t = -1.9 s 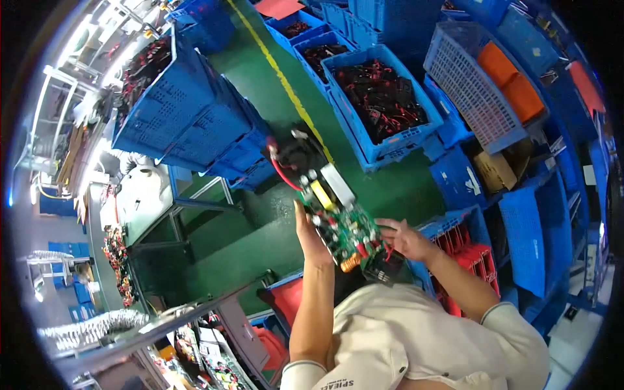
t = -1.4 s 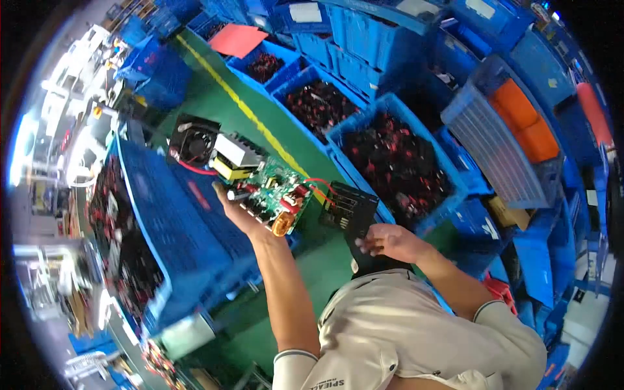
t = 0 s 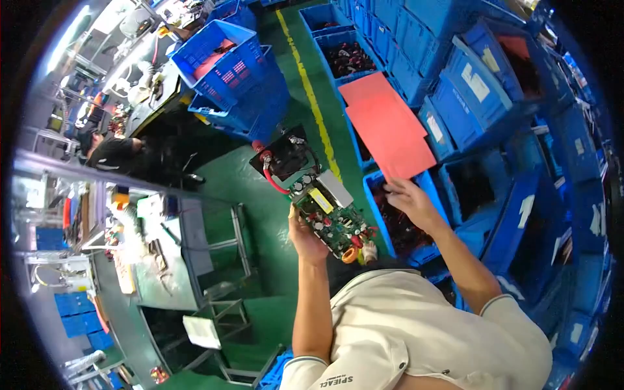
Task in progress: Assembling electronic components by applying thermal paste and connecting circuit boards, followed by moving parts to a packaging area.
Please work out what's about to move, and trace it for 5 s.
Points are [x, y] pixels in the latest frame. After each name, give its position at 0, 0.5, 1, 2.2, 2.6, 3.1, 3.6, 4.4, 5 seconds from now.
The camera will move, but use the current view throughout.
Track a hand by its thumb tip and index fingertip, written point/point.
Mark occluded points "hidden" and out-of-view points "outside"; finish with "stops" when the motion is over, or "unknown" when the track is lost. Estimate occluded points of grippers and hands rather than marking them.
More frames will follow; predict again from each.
green circuit board with wired fan and socket panels: [330, 214] [295, 87] [305, 33] outside outside outside outside outside outside
left hand: [290, 204]/[308, 193] [271, 77]/[285, 75] [285, 24]/[296, 25] outside outside outside outside outside outside
right hand: [392, 201]/[390, 180] [319, 81]/[318, 82] [321, 37]/[321, 40] outside outside outside outside outside outside

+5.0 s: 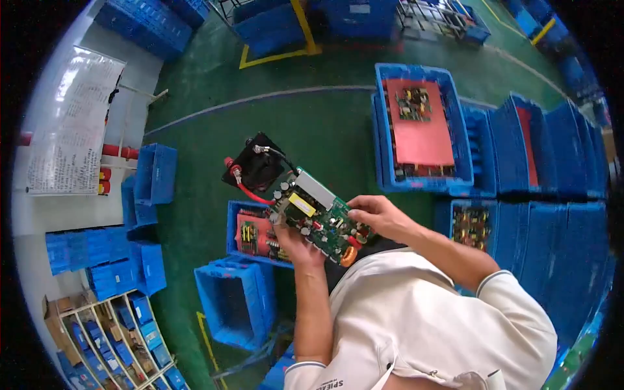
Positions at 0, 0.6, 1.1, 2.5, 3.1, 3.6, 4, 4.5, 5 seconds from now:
green circuit board with wired fan and socket panels: [316, 214] [265, 47] outside outside outside [516, 13] [526, 22] [531, 17] outside
left hand: [277, 215]/[292, 196] [243, 42]/[257, 38] outside outside outside [505, 7]/[509, 13] [520, 14]/[523, 18] [525, 11]/[528, 15] outside
right hand: [351, 215]/[345, 213] [304, 54]/[302, 64] [354, 12]/[358, 19] [472, 19]/[470, 21] [516, 14]/[511, 15] [542, 33]/[537, 33] [549, 49]/[547, 49] [540, 26]/[538, 22] [522, 5]/outside

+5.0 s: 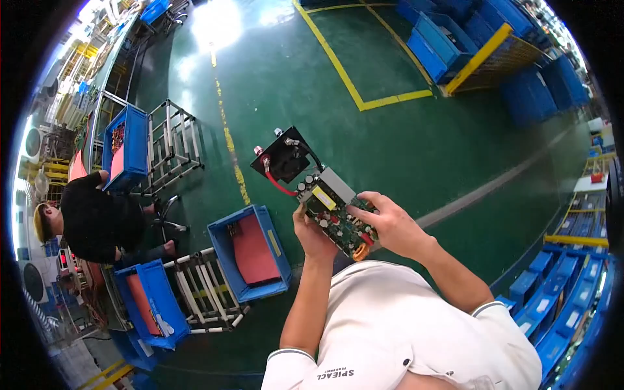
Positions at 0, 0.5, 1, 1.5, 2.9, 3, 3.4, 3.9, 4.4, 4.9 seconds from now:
green circuit board with wired fan and socket panels: [335, 213] [296, 69] [252, 10] outside outside outside [145, 3] [137, 10] stops
left hand: [302, 206]/[322, 189] [273, 89]/[284, 80] [237, 27]/[243, 23] [213, 2]/outside [149, 7]/[151, 5] [147, 9]/[149, 8] [142, 10]/[145, 9] [134, 17]/[137, 15] stops
right hand: [375, 225]/[353, 210] [326, 87]/[306, 76] [269, 12]/[267, 14] outside outside/[161, 2] outside/[158, 2] [152, 1]/[151, 4] [142, 8]/[142, 10] [145, 6]/[146, 8] [147, 10]/[148, 12]

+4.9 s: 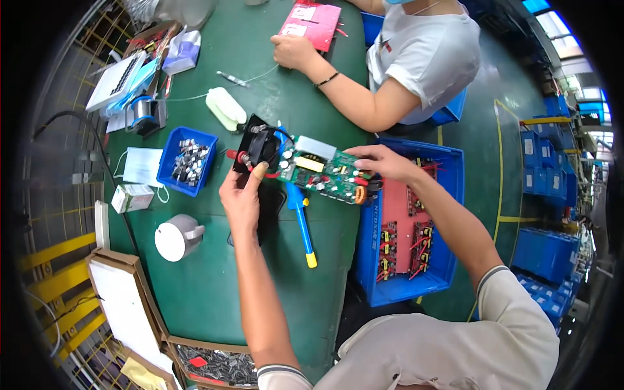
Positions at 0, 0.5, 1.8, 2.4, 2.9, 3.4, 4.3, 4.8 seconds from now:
green circuit board with wired fan and socket panels: [323, 171] [334, 162] [344, 172] [344, 172] [344, 172] [344, 172] hidden hidden
left hand: [264, 164]/[256, 157] [257, 158]/[249, 153] [333, 327]/[307, 325] [358, 378]/[346, 381] [399, 369]/[392, 369] [420, 355]/[413, 355] outside outside
right hand: [357, 166]/[345, 157] [339, 199]/[338, 174] [386, 224]/[389, 204] [330, 209]/[318, 168] [305, 184]/[300, 151] [373, 323]/[369, 324] outside outside

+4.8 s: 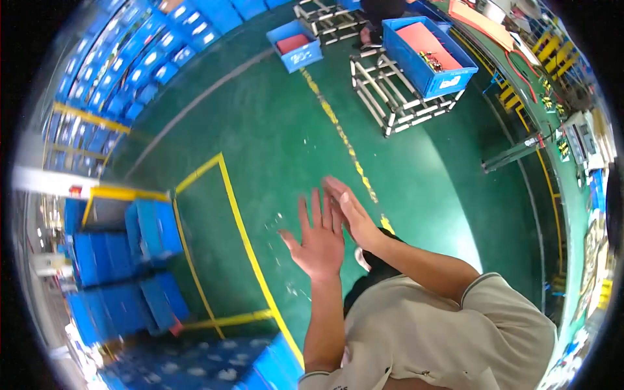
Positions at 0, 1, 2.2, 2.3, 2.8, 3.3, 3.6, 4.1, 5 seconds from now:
left hand: [281, 229]/[305, 196] [181, 64]/[183, 58] outside outside outside outside outside outside outside
right hand: [345, 194]/[330, 180] [311, 110]/[315, 116] [263, 46]/[267, 49] [275, 30]/[279, 32] outside outside outside outside outside

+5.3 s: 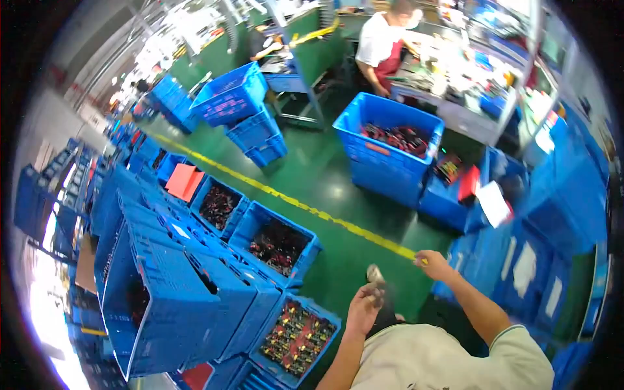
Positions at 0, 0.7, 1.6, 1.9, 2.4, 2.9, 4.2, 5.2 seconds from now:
left hand: [372, 297]/[372, 286] [241, 156]/[244, 152] [156, 148]/[163, 144] [151, 141]/[157, 137] [147, 130]/[151, 127] [140, 136]/[141, 133] [137, 113]/[138, 112] [154, 89]/[155, 89]
right hand: [416, 264]/[417, 258] [328, 144]/[331, 143] [183, 119]/[184, 122] [178, 109]/[179, 110] [172, 111]/[174, 111] [149, 120]/[150, 120] [147, 108]/[148, 108] [156, 94]/[157, 94]

